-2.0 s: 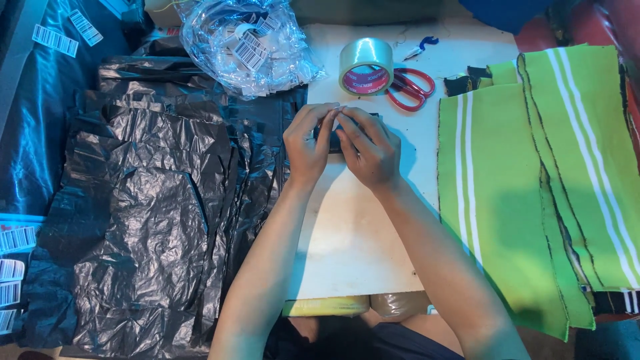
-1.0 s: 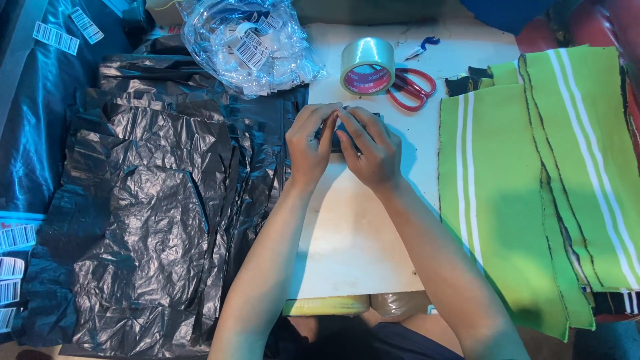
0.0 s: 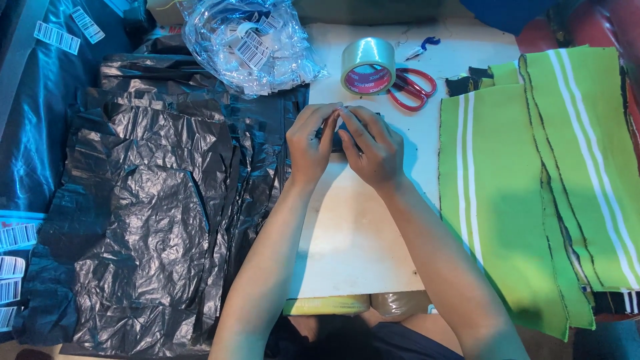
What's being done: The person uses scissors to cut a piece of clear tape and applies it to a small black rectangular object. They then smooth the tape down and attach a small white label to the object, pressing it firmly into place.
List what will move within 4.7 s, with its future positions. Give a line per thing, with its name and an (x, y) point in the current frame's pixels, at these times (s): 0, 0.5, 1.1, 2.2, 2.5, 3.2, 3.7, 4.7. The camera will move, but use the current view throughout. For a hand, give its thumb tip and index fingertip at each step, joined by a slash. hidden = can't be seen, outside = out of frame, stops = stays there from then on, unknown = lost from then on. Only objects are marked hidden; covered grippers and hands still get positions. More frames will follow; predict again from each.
white barcode label: (338, 112) (338, 111) (339, 111) (351, 112) (356, 106) (360, 106) (360, 107) (348, 118)
left hand: (335, 111)/(341, 106) (335, 110)/(341, 106) (335, 112)/(341, 106) (344, 114)/(351, 107) (346, 113)/(355, 108) (347, 117)/(359, 108) (347, 121)/(362, 109) (340, 115)/(345, 114)
right hand: (339, 128)/(339, 110) (339, 128)/(338, 110) (339, 128)/(337, 111) (351, 117)/(351, 112) (356, 115)/(353, 114) (362, 113)/(357, 117) (364, 113)/(359, 116) (356, 118)/(351, 123)

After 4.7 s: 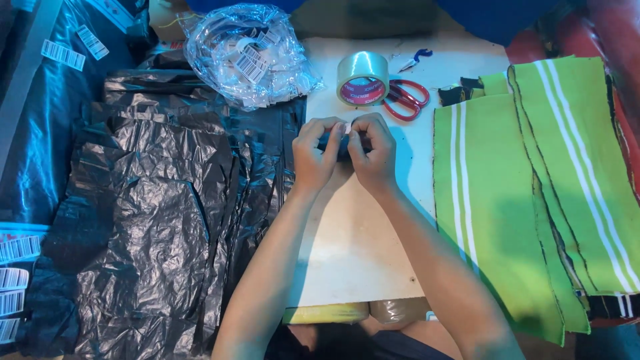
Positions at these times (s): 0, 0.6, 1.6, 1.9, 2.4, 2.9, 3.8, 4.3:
white barcode label: (347, 127) (342, 124) (319, 110) (324, 112) (323, 108) (316, 111) (359, 113) (347, 126)
white label backing paper: hidden (349, 123) (377, 111) (422, 86) (405, 63) stops
left hand: (339, 125)/(344, 124) (333, 119)/(338, 119) (299, 109)/(310, 109) (303, 108)/(315, 109) (311, 107)/(314, 106) (309, 109)/(311, 105) (342, 118)/(334, 98) (337, 119)/(325, 99)
right hand: (354, 127)/(350, 132) (357, 127)/(353, 133) (392, 121)/(388, 122) (436, 82)/(431, 86) (430, 74)/(424, 67) (338, 132)/(331, 131) (375, 112)/(366, 125) (360, 118)/(358, 112)

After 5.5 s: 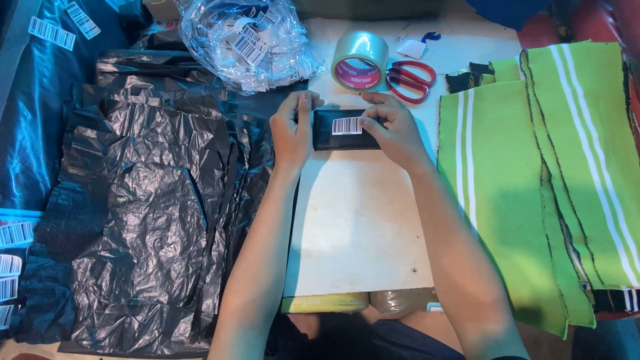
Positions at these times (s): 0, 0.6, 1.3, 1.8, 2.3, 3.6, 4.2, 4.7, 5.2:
small black rectangular package: (346, 130) (346, 130) (346, 130) (346, 130) (346, 132) (350, 111) stops
white barcode label: (347, 126) (350, 124) (350, 124) (349, 124) (350, 125) (352, 116) (350, 117) (350, 110) (349, 111)
left hand: (303, 95)/(320, 95) (308, 99)/(321, 98) (309, 98)/(320, 97) (317, 104)/(324, 99) (339, 125)/(341, 118) (342, 110)/(318, 86) (335, 111)/(323, 91) (328, 103)/(321, 87) (345, 114)/(322, 82)
right hand: (361, 118)/(360, 122) (363, 116)/(362, 121) (364, 118)/(362, 122) (363, 117)/(360, 121) (360, 118)/(359, 123) (355, 110)/(388, 89) (371, 102)/(384, 93) (344, 116)/(378, 81) (360, 108)/(377, 79)

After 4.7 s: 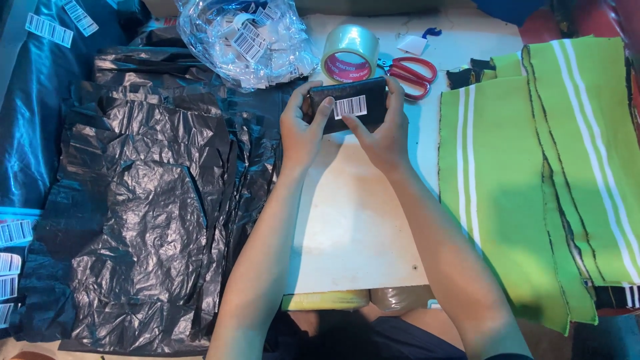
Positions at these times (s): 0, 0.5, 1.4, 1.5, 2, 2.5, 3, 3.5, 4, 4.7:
left hand: (328, 100)/(320, 85) (345, 112)/(321, 79) (342, 115)/(329, 79) (345, 115)/(331, 80) (345, 109)/(335, 84) (345, 107)/(336, 87) (344, 108)/(337, 89) (347, 123)/(337, 89) (346, 114)/(340, 94) (342, 107)/(335, 95)
right hand: (343, 113)/(378, 78) (359, 106)/(377, 76) (357, 106)/(369, 83) (359, 106)/(369, 85) (360, 106)/(365, 92) (363, 107)/(368, 98) (366, 106)/(367, 100) (354, 118)/(367, 100) (361, 112)/(367, 105) (362, 111)/(367, 101)

